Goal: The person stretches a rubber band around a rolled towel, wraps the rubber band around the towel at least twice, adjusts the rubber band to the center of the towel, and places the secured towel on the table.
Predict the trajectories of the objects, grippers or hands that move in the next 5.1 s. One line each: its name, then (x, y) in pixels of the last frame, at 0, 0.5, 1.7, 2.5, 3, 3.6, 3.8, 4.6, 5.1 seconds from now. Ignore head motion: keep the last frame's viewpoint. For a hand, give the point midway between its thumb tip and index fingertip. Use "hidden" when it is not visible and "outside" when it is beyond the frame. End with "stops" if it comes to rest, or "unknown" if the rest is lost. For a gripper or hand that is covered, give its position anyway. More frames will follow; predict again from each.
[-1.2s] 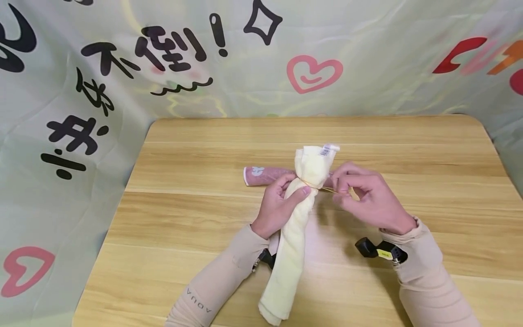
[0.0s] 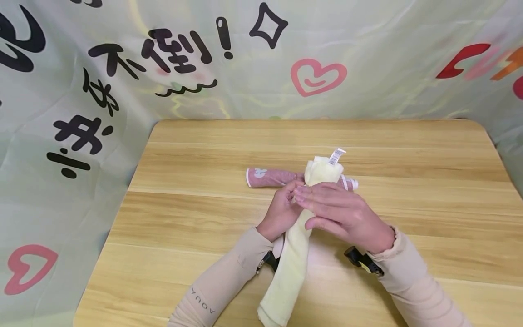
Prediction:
orange rubber band: hidden hidden (304, 183) (317, 193) hidden hidden hidden hidden hidden
left hand: (317, 194) (323, 190) (307, 190) (319, 191) (326, 199) (328, 204) (326, 209) (329, 212) (321, 211)
right hand: (307, 216) (309, 208) (329, 175) (331, 173) (324, 186) (317, 189) (316, 189) (318, 197) (315, 209)

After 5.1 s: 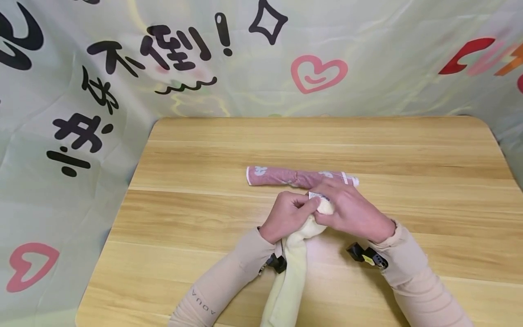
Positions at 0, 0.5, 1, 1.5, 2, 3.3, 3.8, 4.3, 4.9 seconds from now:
cream rolled towel: (296, 245) (296, 245) (300, 246) (302, 248) (312, 252) (320, 254) (320, 255) (323, 249) (324, 247)
left hand: (322, 209) (317, 203) (322, 199) (329, 204) (331, 212) (333, 215) (328, 224) (339, 227) (336, 229)
right hand: (315, 206) (324, 204) (329, 200) (333, 187) (333, 184) (346, 177) (346, 176) (364, 164) (365, 159)

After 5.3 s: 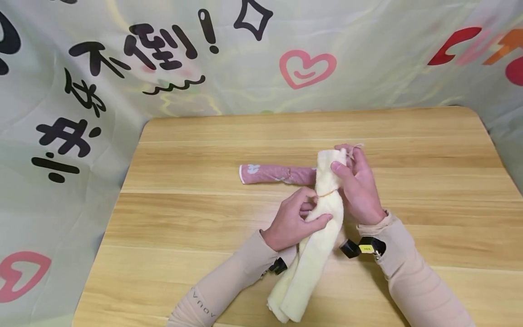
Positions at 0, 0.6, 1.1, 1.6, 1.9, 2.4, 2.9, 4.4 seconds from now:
cream rolled towel: (317, 238) (316, 227) (316, 229) (315, 230) (314, 230) (315, 230) (319, 226) (335, 219)
orange rubber band: (326, 194) (318, 185) (318, 187) (321, 187) (323, 185) (326, 186) (329, 183) (339, 198)
left hand: (330, 212) (323, 201) (323, 203) (326, 203) (323, 198) (325, 199) (325, 199) (332, 228)
right hand: (340, 156) (324, 165) (326, 164) (323, 168) (330, 165) (334, 162) (337, 158) (358, 146)

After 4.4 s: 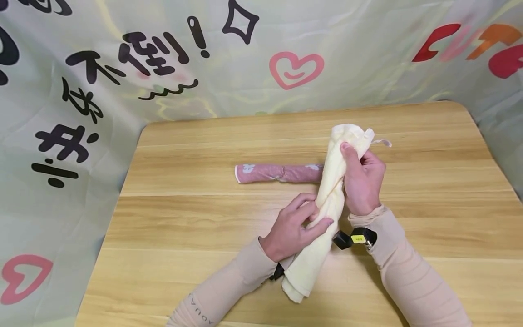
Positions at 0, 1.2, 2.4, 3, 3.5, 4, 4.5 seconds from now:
cream rolled towel: (327, 213) (330, 205) (315, 214) (306, 211) (299, 209) (295, 210) (293, 207)
orange rubber band: (330, 193) (331, 194) (311, 199) (300, 191) (294, 186) (295, 188) (295, 191)
left hand: (325, 223) (331, 212) (313, 163) (304, 163) (299, 159) (301, 159) (296, 156)
right hand: (347, 142) (350, 141) (316, 160) (314, 161) (307, 183) (311, 187) (314, 195)

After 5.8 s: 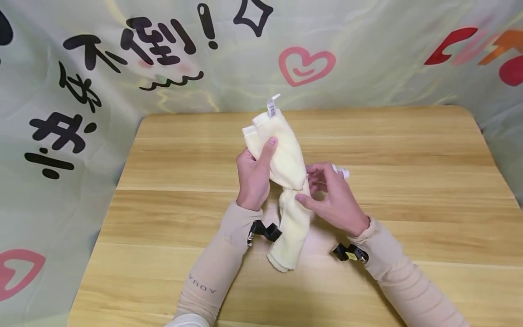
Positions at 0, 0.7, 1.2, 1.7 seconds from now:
cream rolled towel: (293, 191) (288, 175) (297, 186) (292, 196)
orange rubber band: (297, 189) (286, 172) (290, 183) (283, 195)
left hand: (281, 136) (243, 131) (228, 164) (230, 182)
right hand: (306, 186) (320, 197) (354, 191) (347, 194)

